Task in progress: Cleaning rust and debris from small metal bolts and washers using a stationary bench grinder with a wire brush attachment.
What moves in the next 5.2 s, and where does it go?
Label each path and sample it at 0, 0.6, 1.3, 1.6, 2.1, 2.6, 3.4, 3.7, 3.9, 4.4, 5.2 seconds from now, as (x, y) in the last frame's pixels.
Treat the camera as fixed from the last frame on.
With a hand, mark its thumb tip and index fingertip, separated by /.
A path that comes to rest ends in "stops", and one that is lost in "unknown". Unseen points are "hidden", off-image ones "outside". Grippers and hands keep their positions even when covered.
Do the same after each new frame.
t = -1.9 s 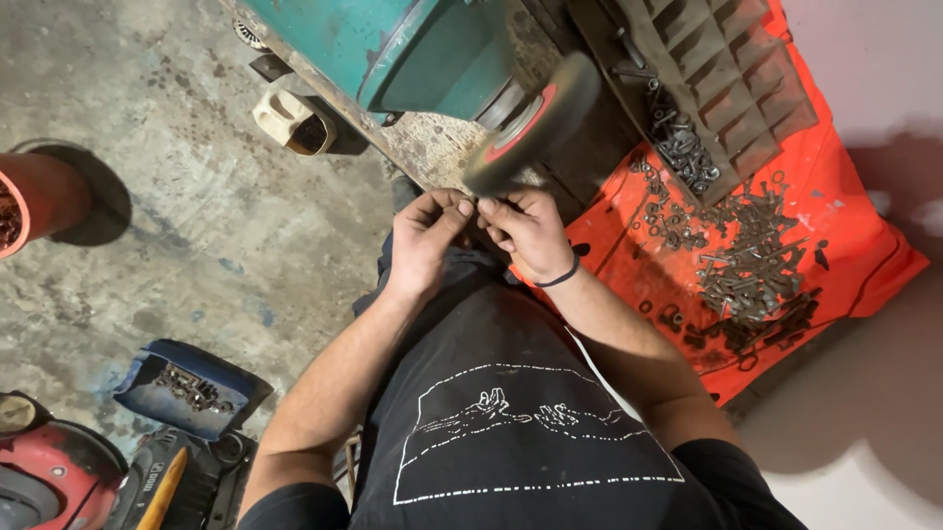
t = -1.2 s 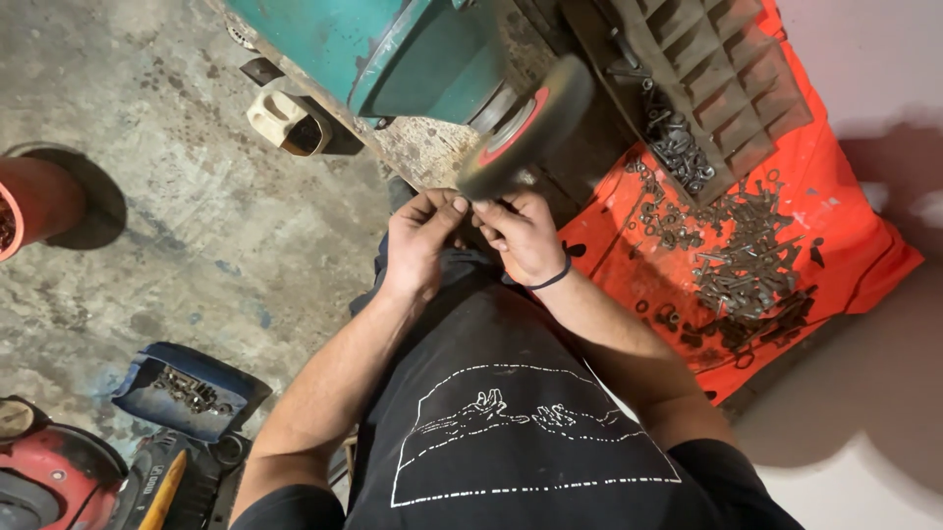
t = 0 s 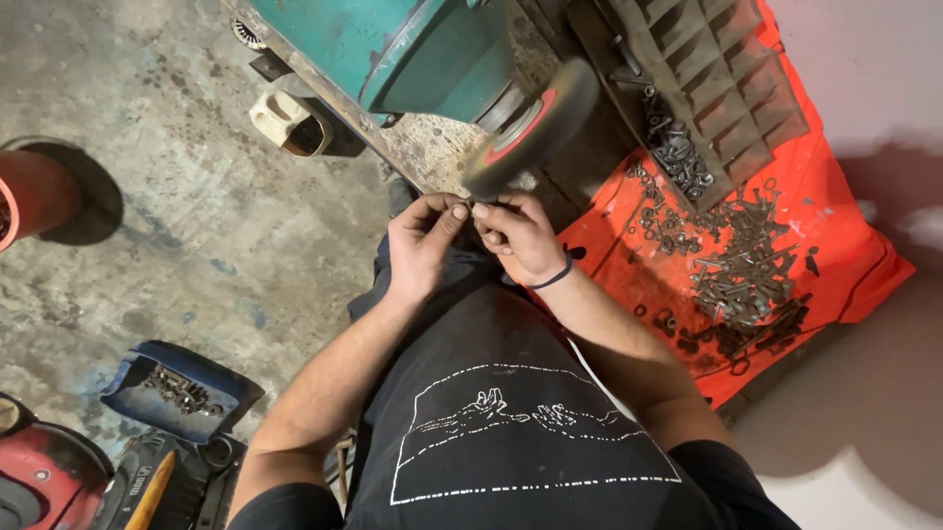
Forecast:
small metal washer: (470, 206) (478, 200) (466, 213) (473, 205) (479, 200) (479, 203) (472, 225) (474, 211) stops
left hand: (458, 210)/(461, 206) (467, 202)/(471, 199) (457, 221)/(458, 209) (464, 215)/(462, 203) (471, 205)/(469, 210) (470, 207)/(470, 215) (462, 230)/(470, 214) (466, 224)/(472, 206) (469, 222)/(469, 205) stops
right hand: (481, 211)/(476, 209) (489, 206)/(487, 207) (479, 216)/(470, 215) (487, 205)/(481, 209) (492, 203)/(490, 209) (490, 203)/(485, 208) (481, 227)/(480, 234) (483, 208)/(478, 212) (487, 203)/(483, 209) (493, 201)/(484, 203) (491, 215)/(487, 219)

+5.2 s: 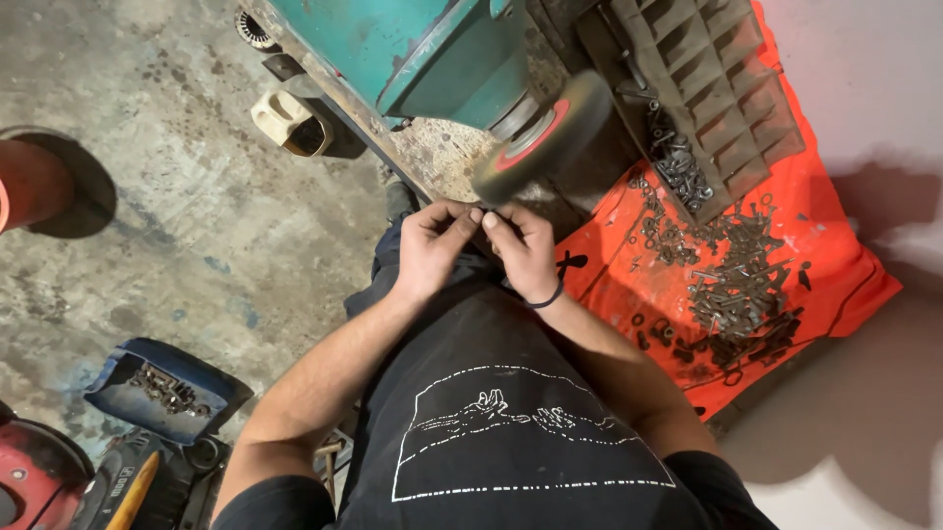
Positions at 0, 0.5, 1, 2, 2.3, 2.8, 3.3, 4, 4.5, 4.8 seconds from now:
left hand: (474, 217)/(477, 217) (467, 217)/(465, 216) (475, 216)/(471, 207) (460, 224)/(458, 214) (463, 216)/(460, 205) (467, 207)/(462, 200) (466, 208)/(463, 201) (455, 224)/(452, 213) (470, 208)/(462, 201) (471, 207)/(463, 197)
right hand: (493, 217)/(488, 221) (485, 216)/(481, 211) (496, 211)/(490, 212) (476, 216)/(470, 215) (480, 210)/(472, 209) (488, 211)/(489, 208) (487, 212)/(490, 210) (469, 219)/(463, 213) (483, 209)/(486, 209) (488, 205)/(485, 199)

